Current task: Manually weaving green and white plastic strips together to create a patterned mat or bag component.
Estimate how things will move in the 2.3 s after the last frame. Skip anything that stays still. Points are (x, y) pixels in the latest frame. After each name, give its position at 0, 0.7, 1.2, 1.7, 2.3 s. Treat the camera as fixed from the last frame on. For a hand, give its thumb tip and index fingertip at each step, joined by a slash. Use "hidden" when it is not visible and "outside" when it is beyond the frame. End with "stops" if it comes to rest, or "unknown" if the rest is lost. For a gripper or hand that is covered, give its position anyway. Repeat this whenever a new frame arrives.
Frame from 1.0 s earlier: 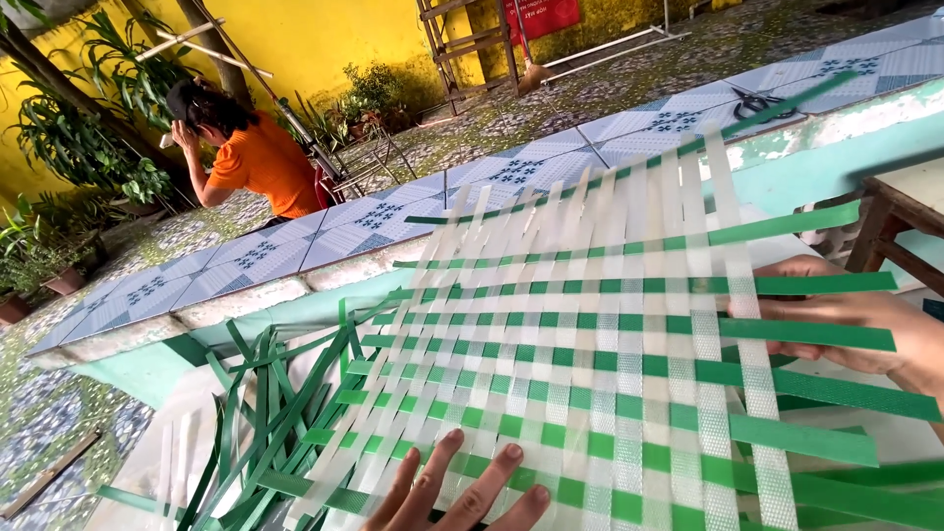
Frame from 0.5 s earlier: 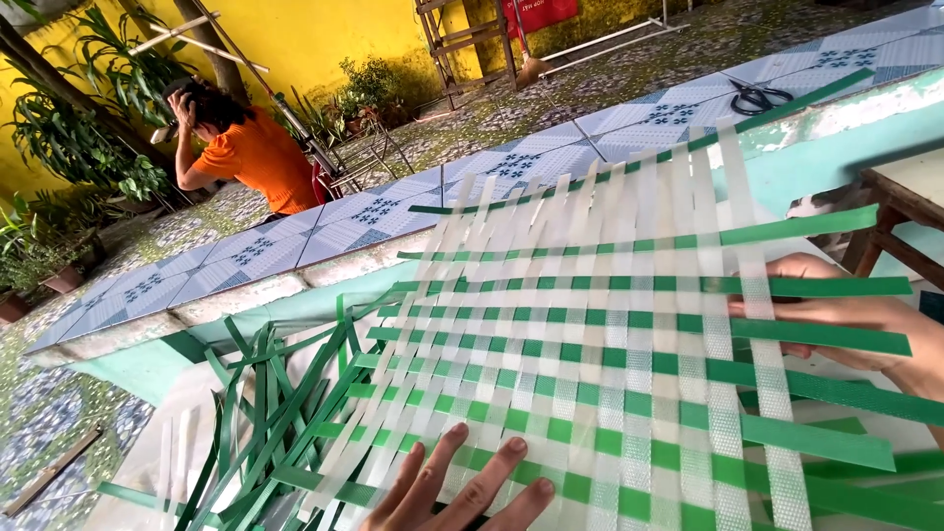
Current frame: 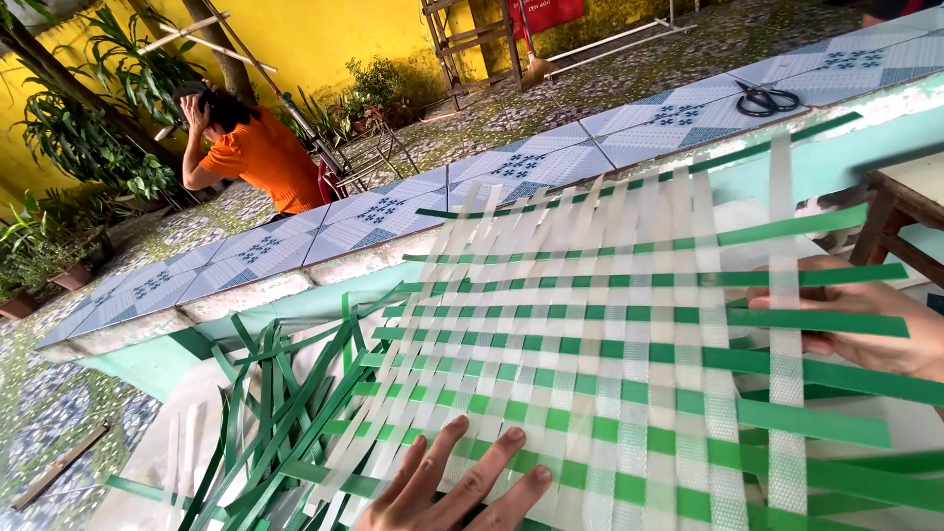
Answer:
left hand: outside/(543, 459) outside/(543, 473) outside/(545, 487) outside/(534, 488) outside/(488, 467)
right hand: (784, 307)/(759, 295) (747, 313)/(722, 313) (736, 329)/(714, 292) (729, 319)/(692, 310) (760, 355)/(693, 308)

